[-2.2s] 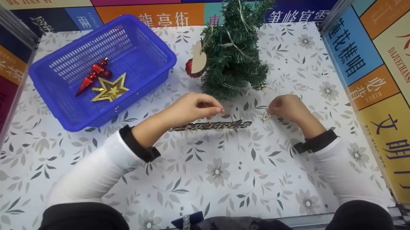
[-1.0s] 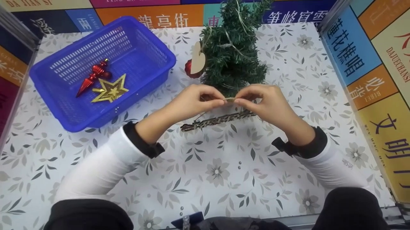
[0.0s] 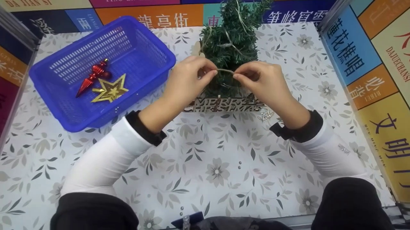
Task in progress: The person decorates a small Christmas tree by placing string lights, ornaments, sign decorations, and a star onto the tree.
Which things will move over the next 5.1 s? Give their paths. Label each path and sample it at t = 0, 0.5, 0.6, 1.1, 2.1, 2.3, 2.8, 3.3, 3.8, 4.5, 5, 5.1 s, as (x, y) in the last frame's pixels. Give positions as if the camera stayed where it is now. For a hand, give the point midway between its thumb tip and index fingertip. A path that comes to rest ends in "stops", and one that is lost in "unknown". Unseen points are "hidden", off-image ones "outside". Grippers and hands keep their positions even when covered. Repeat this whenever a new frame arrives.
left hand: (220, 68) (218, 58) (218, 57) (216, 54) (213, 67) (213, 67) (206, 69) (175, 71) (151, 80) (158, 85) (163, 82) (164, 80)
right hand: (239, 73) (236, 63) (236, 63) (234, 59) (234, 71) (237, 71) (261, 70) (287, 85) (276, 110) (275, 112) (279, 103) (281, 99)

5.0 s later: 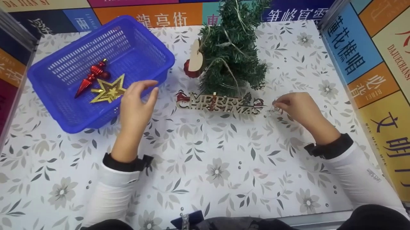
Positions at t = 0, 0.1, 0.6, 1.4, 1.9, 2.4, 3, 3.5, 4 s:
silver snowflake ornament: (267, 109) (267, 107) (280, 91) (262, 83) (266, 82) (270, 78) (271, 78) (272, 77) (262, 81)
left hand: (161, 82) (163, 80) (204, 77) (266, 79) (267, 75) (265, 67) (261, 65) (262, 74) (263, 67)
right hand: (279, 102) (281, 99) (292, 79) (269, 74) (278, 69) (281, 73) (281, 75) (283, 72) (273, 75)

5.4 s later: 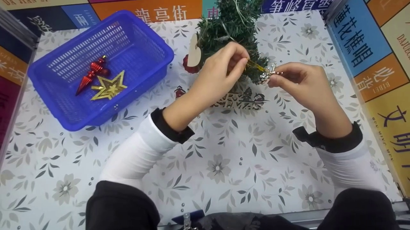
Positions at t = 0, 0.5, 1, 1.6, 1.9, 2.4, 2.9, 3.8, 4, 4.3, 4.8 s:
silver snowflake ornament: (269, 74) (279, 71) (285, 69) (289, 70) (279, 79) (274, 73) (267, 78) hidden hidden hidden (265, 78)
left hand: (251, 58) (257, 64) (261, 77) (261, 73) (267, 68) (275, 66) (272, 64) (274, 64) (272, 63) (271, 68) (270, 61)
right hand: (274, 75) (282, 73) (287, 71) (292, 73) (283, 80) (277, 71) (275, 68) (273, 62) (271, 63) stops

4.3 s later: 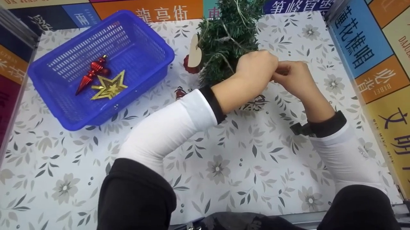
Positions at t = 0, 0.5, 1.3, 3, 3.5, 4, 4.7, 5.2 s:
silver snowflake ornament: hidden (266, 79) hidden (259, 86) (259, 86) (259, 86) hidden hidden
red finial ornament: (93, 73) (93, 73) (93, 73) (93, 73) hidden hidden (106, 38) (157, 35)
left hand: (272, 69) (271, 62) (161, 15) unknown
right hand: (271, 69) (271, 67) (280, 66) (283, 74) (283, 74) (283, 73) (284, 66) (284, 57)

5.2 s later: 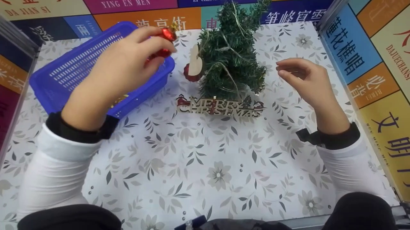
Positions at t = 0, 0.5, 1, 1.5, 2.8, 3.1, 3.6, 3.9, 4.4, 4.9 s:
red finial ornament: (160, 46) (228, 90) (238, 107) (241, 111) (255, 115) (265, 114) (270, 89) (266, 93) (253, 92) (245, 90)
left hand: (173, 50) (232, 97) (247, 114) (249, 116) (266, 116) (275, 114) (278, 102) (261, 63) (250, 61) (252, 62)
right hand: (280, 65) (269, 75) (257, 95) (256, 98) (272, 84) (277, 77) (284, 62) (276, 61) (257, 59) (253, 59)

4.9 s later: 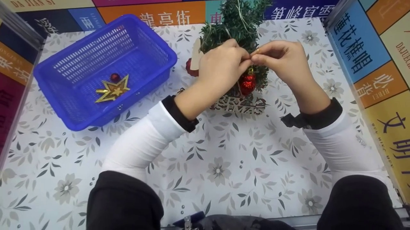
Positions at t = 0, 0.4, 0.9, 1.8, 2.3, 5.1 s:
left hand: (255, 57) (254, 59) (244, 52) (241, 50) (244, 55) unknown
right hand: (256, 54) (254, 53) (259, 53) (256, 54) (255, 58) (266, 58)

